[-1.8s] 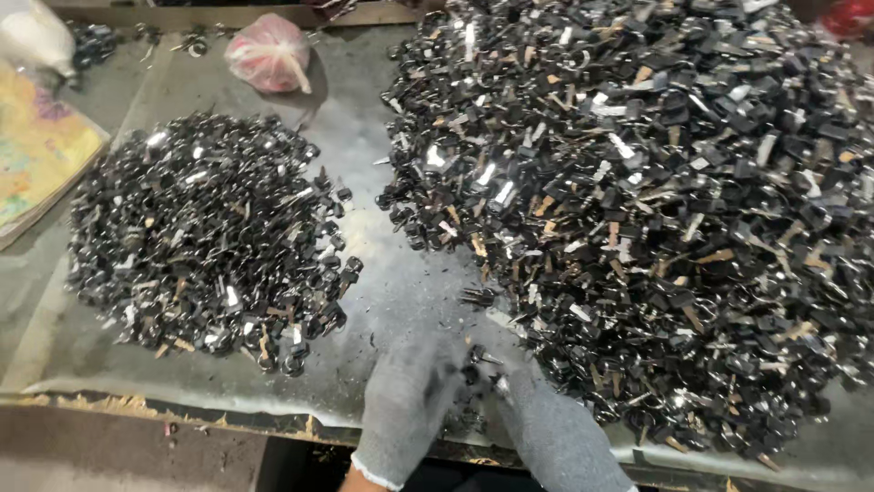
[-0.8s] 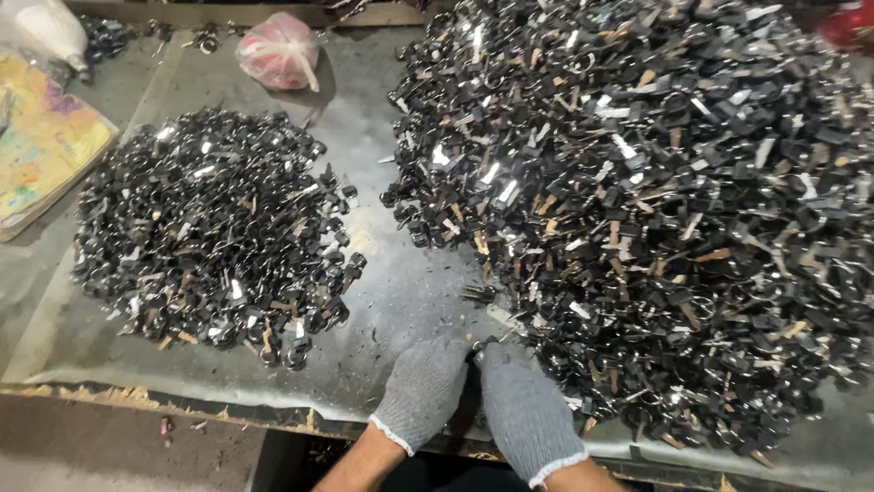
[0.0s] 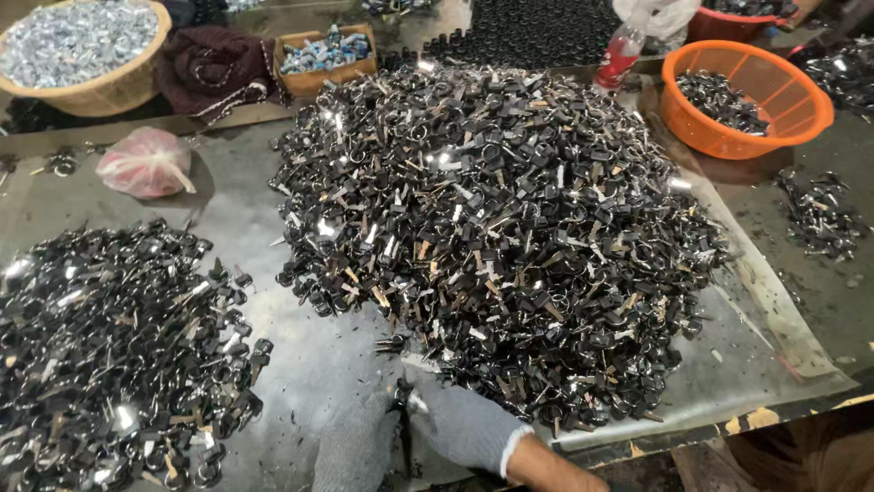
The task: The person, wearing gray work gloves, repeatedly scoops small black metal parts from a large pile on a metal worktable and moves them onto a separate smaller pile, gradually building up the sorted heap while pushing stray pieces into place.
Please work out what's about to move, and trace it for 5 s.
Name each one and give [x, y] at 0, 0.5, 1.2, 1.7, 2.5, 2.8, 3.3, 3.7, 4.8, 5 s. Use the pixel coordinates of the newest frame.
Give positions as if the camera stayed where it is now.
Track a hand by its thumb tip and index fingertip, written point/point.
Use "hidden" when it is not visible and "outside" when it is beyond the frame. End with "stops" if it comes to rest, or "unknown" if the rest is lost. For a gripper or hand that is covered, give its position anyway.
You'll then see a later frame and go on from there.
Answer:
black-headed keys on a ring: [403, 392] [402, 391] [405, 386] [403, 389] [415, 382] [415, 380] [421, 389] [421, 386] hidden hidden
black-headed keys on a ring: [391, 344] [391, 344] [391, 344] [391, 344] [391, 344] [391, 344] [391, 344] [391, 344] [425, 389] [395, 385]
left hand: [389, 422]/[395, 392] [387, 420]/[391, 393] [393, 427]/[396, 407] [398, 403]/[399, 388] [406, 414]/[400, 395] [400, 420]/[407, 390] [405, 421]/[401, 414] [408, 427]/[406, 414] [412, 403]/[410, 375] [393, 409]/[393, 378]
right hand: [422, 425]/[428, 411] [433, 418]/[436, 403] [429, 422]/[428, 397] [433, 400]/[433, 350] [435, 405]/[439, 396] [428, 410]/[431, 383] [436, 422]/[439, 397] [443, 409]/[450, 389] [474, 438]/[470, 432] [437, 422]/[438, 380]

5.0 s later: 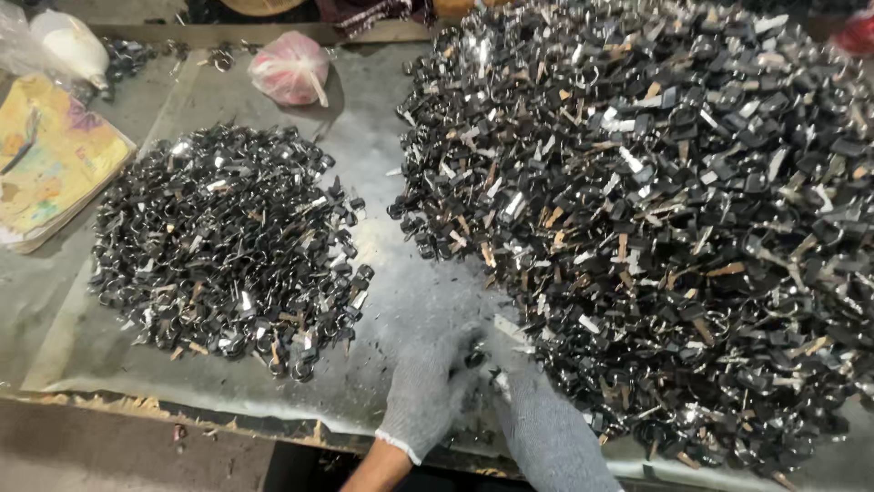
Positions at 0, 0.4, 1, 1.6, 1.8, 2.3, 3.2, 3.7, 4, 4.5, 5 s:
left hand: [465, 374]/[472, 344] [465, 378]/[470, 363] [460, 372]/[479, 343] [466, 381]/[464, 375] [467, 384]/[467, 379] [469, 382]/[474, 360] [471, 367]/[468, 359] [470, 371]/[474, 360] [468, 374]/[470, 360] [470, 373]/[475, 357] [470, 374]/[466, 356]
right hand: [503, 398]/[514, 357] [495, 388]/[510, 375] [501, 396]/[502, 370] [519, 412]/[514, 382] [497, 394]/[508, 385] [513, 406]/[496, 335] [502, 385]/[511, 370] [495, 382]/[506, 367] [512, 397]/[513, 371] [498, 378]/[507, 336] [509, 388]/[519, 374]

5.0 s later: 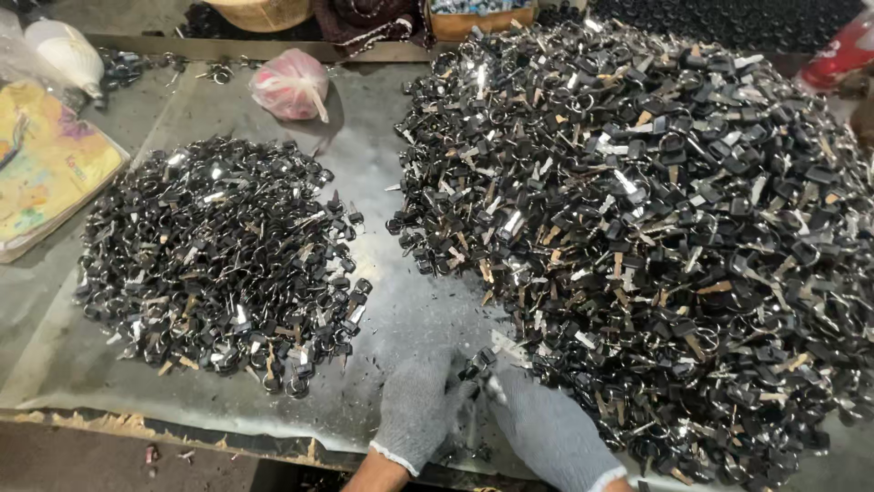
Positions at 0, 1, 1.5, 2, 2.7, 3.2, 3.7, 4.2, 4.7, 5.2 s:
black-headed keys on a ring: [423, 265] [423, 265] [423, 265] [423, 265] [394, 245] [480, 383] [487, 359] [486, 359] [477, 367] [473, 372]
small metal trimming blade: [494, 388] [493, 365] [485, 396] [489, 389] [490, 380] [495, 407] [484, 380] [486, 373] [493, 364] [483, 389]
left hand: [465, 389]/[461, 370] [456, 389]/[465, 361] [466, 401]/[461, 397] [416, 331]/[406, 324] [403, 254]/[381, 243] [482, 385]/[481, 373] [466, 382]/[467, 370] [463, 384]/[469, 368] [463, 386]/[464, 363] [469, 396]/[463, 396]
right hand: [503, 402]/[513, 388] [489, 383]/[500, 361] [492, 411]/[498, 376] [505, 415]/[511, 388] [490, 407]/[505, 392] [501, 425]/[511, 406] [501, 397]/[508, 361] [495, 395]/[506, 382] [487, 391]/[500, 372] [498, 405]/[503, 383]

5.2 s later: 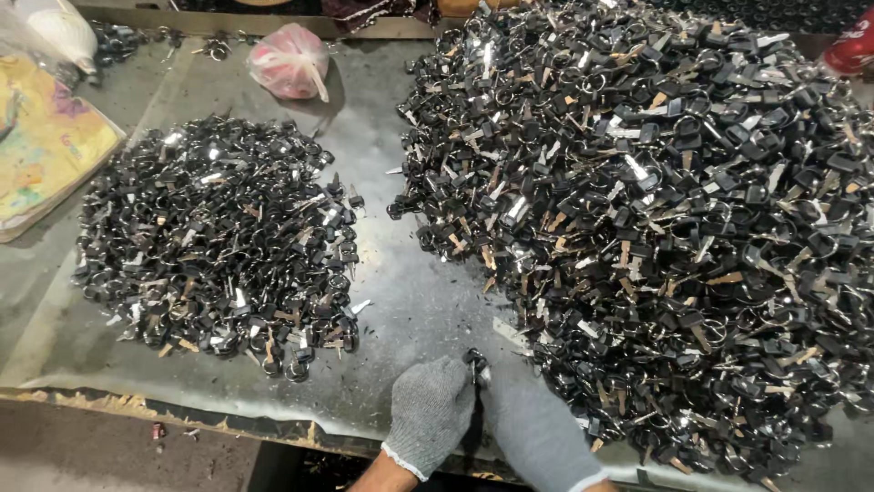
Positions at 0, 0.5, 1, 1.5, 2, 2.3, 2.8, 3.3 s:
small metal trimming blade: [483, 376] [495, 379] [503, 386] [494, 377] [485, 368] [484, 367] stops
left hand: [469, 383]/[462, 383] [480, 393]/[472, 375] [476, 368]/[472, 356] [467, 373]/[461, 365] [469, 370]/[463, 365] [464, 373]/[464, 366] [464, 373]/[466, 359] [458, 378]/[470, 349]
right hand: [498, 392]/[504, 371] [498, 397]/[507, 373] [498, 410]/[504, 373] [502, 396]/[503, 376] [499, 393]/[504, 383] [495, 384]/[506, 360] [490, 380]/[499, 372] [484, 383]/[493, 374]

